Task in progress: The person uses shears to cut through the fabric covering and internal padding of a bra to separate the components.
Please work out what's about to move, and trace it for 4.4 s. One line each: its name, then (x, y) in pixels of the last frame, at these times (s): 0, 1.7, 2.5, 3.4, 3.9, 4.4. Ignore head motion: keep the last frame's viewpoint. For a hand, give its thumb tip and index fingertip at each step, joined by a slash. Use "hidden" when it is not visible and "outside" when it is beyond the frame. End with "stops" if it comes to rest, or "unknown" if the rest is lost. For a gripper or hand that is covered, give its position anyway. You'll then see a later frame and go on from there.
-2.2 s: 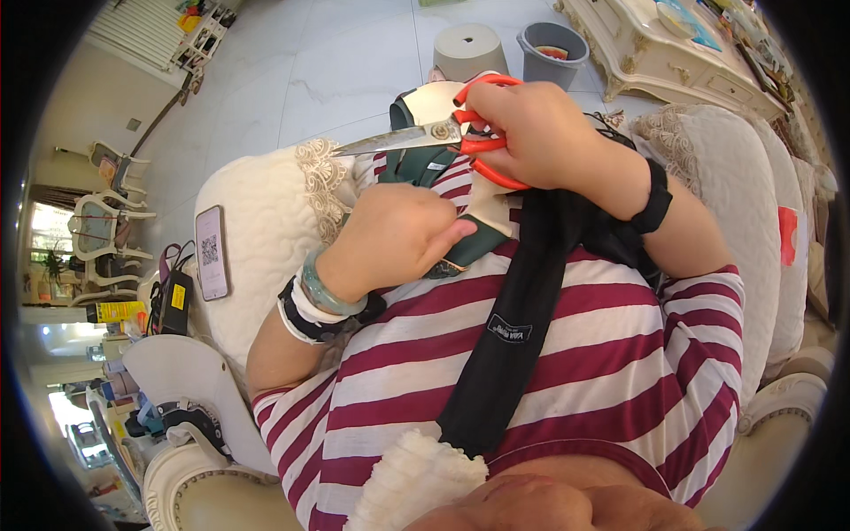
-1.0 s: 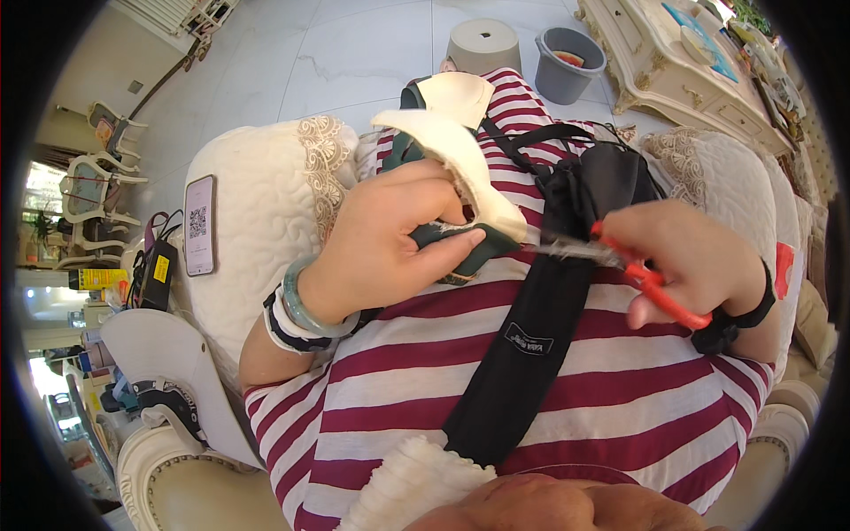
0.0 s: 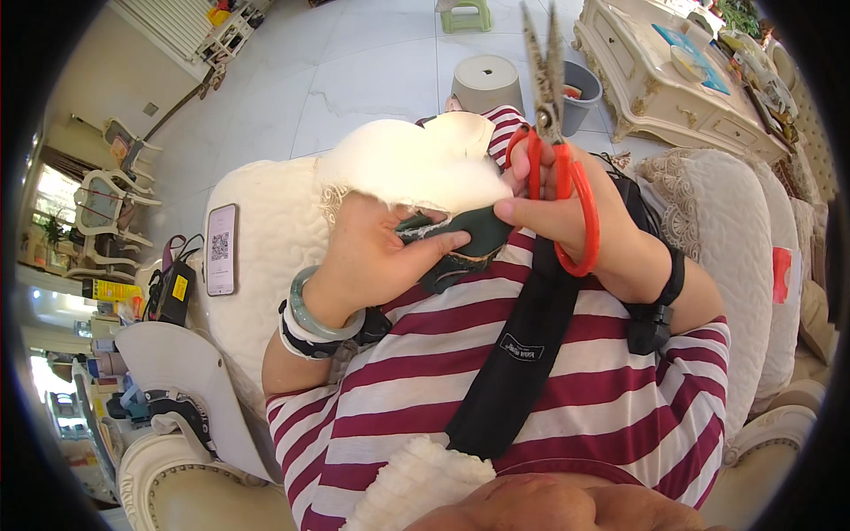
red-handled scissors: (551, 141) (641, 256) (574, 256) (567, 250) (566, 255) (580, 245)
dark green bra: (467, 236) (480, 181) (494, 199) (488, 188) (487, 194) (508, 197)
cream foam bra pad: (412, 166) (468, 264) (490, 284) (485, 292) (479, 298) (484, 292)
left hand: (464, 252)/(450, 216) (457, 194)/(467, 178) (493, 267)/(497, 202) (505, 269)/(504, 192) (507, 262)/(515, 203) (488, 246)/(483, 195)
right hand: (499, 215)/(515, 178) (637, 345)/(630, 237) (595, 334)/(588, 268) (595, 323)/(547, 256) (597, 334)/(522, 241) (613, 325)/(546, 250)

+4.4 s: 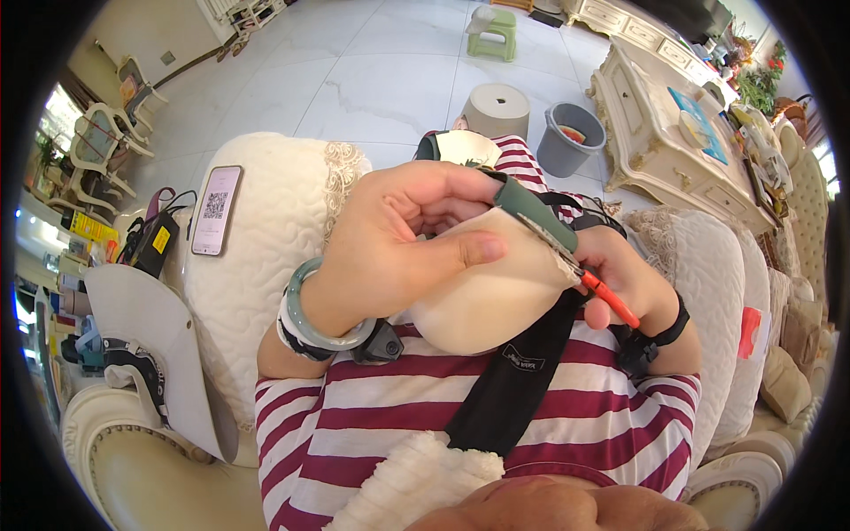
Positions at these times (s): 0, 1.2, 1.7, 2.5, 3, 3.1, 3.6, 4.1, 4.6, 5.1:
red-handled scissors: (575, 267) (565, 280) (568, 286) (563, 279) (570, 272) (566, 273) (566, 266) (569, 262) (568, 254) (575, 266)
dark green bra: (529, 208) (522, 222) (518, 221) (517, 213) (514, 202) (515, 203) (520, 202) (525, 198) (533, 189) (534, 216)
left hand: (505, 247)/(505, 203) (489, 203)/(489, 223) (482, 207)/(483, 219) (497, 263)/(505, 200) (486, 253)/(497, 190) (486, 254)/(498, 191) (500, 259)/(517, 198) (519, 257)/(528, 189) (531, 261)/(539, 189) (519, 260)/(536, 193)
right hand: (599, 337)/(540, 269) (590, 353)/(524, 267) (589, 354)/(539, 295) (588, 359)/(530, 283) (589, 354)/(564, 277) (579, 351)/(556, 270) (571, 351)/(558, 263) (579, 347)/(529, 235) (591, 332)/(549, 255) (618, 335)/(559, 277)

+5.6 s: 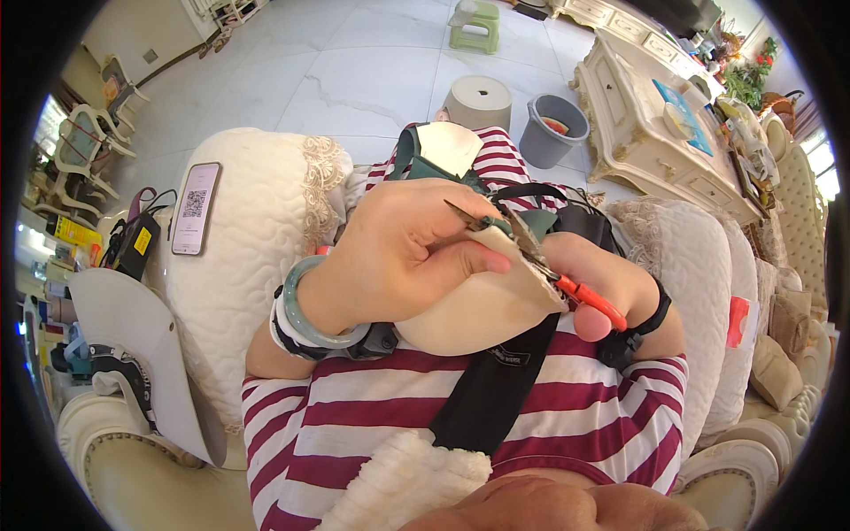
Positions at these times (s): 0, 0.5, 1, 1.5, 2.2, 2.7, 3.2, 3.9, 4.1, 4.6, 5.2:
red-handled scissors: (547, 273) (542, 276) (543, 273) (541, 269) (575, 258) (595, 185) (550, 170) (785, 277) (756, 291) (603, 148) (645, 108)
dark green bra: (432, 170) (428, 172) (424, 171) (429, 173) (440, 177) (494, 194) (485, 221) (398, 173) (399, 168) (500, 210) (430, 105)
cream foam bra pad: (481, 299) (480, 303) (479, 301) (481, 305) (486, 302) (443, 257) (442, 282) (741, 244) (725, 271) (736, 293) (736, 293)
left hand: (494, 266)/(493, 243) (477, 265)/(492, 257) (482, 258)/(491, 253) (488, 260)/(487, 251) (486, 256)/(497, 246) (436, 208)/(453, 177) (454, 222)/(454, 220) (365, 104)/(361, 62) (376, 99)/(370, 42) (525, 182)/(558, 147) (305, 104)/(301, 90)
right hand: (601, 348)/(525, 290) (603, 332)/(520, 302) (594, 328)/(520, 304) (597, 328)/(517, 293) (632, 309)/(546, 286) (537, 239)/(564, 209) (496, 234)/(525, 203) (766, 261)/(770, 257) (755, 292)/(760, 294) (565, 212)/(563, 127) (605, 107)/(631, 96)

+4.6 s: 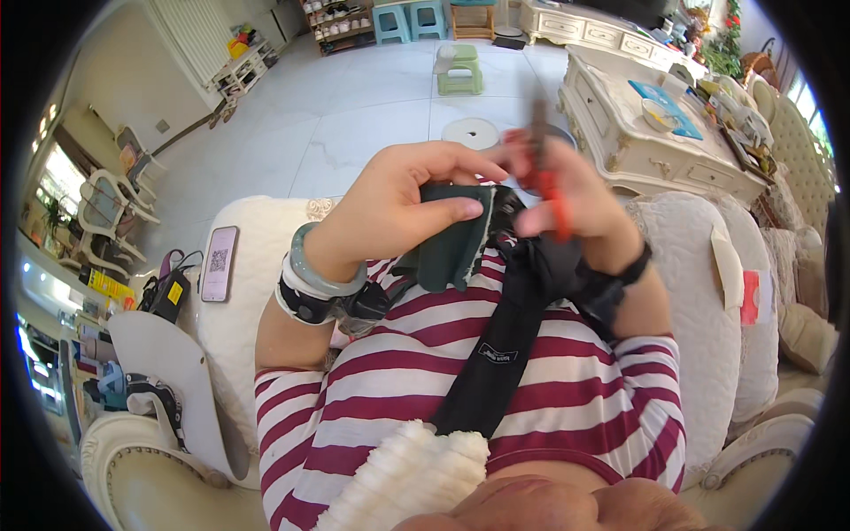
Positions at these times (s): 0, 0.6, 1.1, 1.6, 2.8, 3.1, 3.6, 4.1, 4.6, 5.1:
red-handled scissors: (541, 166) (593, 116) (636, 125) (481, 115) (513, 160) (514, 151) (519, 150) (519, 167) (502, 175) (473, 163)
dark green bra: (454, 239) (400, 162) (424, 151) (477, 195) (430, 252) (441, 249) (431, 230) (430, 249) (425, 251) (420, 252)
left hand: (471, 212)/(496, 176) (302, 174)/(297, 163) (281, 187)/(278, 178) (468, 218)/(473, 199) (352, 213)/(397, 215) (415, 310)/(429, 271) (401, 233)/(393, 230) (378, 243)/(374, 235) (372, 245)/(359, 226) (384, 229)/(371, 213)
right hand: (517, 231)/(501, 157) (557, 127)/(577, 109) (604, 135)/(620, 125) (465, 158)/(472, 132) (485, 214)/(490, 194) (483, 203)/(490, 187) (485, 192)/(494, 179) (488, 216)/(494, 199) (469, 203)/(490, 195) (436, 224)/(452, 204)

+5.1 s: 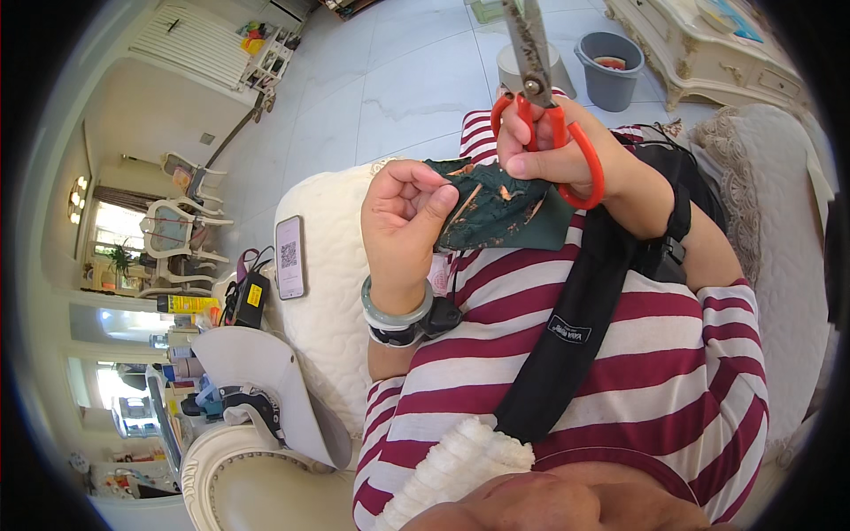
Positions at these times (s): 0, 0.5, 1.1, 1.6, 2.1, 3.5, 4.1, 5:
red-handled scissors: (537, 93) (550, 151) (562, 101) (539, 141) (553, 171) (559, 106) (596, 103) (551, 159)
left hand: (451, 190)/(432, 176) (482, 191)/(493, 182) (460, 177)/(481, 194) (477, 187)/(480, 181) (482, 192)/(489, 182) (487, 201)/(492, 188) (495, 209)/(499, 188) (474, 188)/(491, 177)
right hand: (510, 173)/(524, 146) (507, 205)/(517, 162) (516, 158)/(533, 143) (503, 190)/(519, 160) (512, 187)/(531, 164) (520, 177)/(542, 152) (532, 177)/(558, 147) (515, 193)/(532, 164)

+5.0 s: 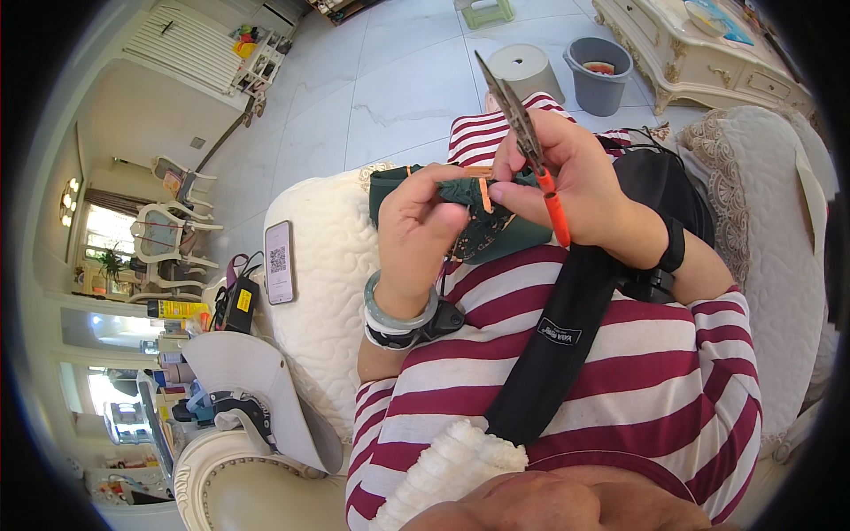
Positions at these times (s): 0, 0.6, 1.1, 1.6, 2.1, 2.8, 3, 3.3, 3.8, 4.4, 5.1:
red-handled scissors: (537, 162) (757, 158) (821, 333) (548, 140) (581, 147) (590, 126) (590, 118) (584, 108) (547, 142) (590, 84) (558, 99)
dark green bra: (486, 220) (480, 192) (472, 195) (483, 198) (499, 207) (493, 211) (492, 208) (498, 218) (498, 224) (509, 192) (498, 187)
left hand: (460, 191)/(477, 181) (399, 171)/(417, 164) (380, 173)/(402, 163) (413, 169)/(423, 131) (478, 206)/(460, 143) (420, 179)/(434, 185) (420, 179)/(427, 176) (441, 184)/(440, 171) (464, 198)/(466, 190) (487, 208)/(476, 172) (486, 175)/(467, 132)
right hand: (501, 197)/(518, 167) (781, 266)/(719, 244) unknown

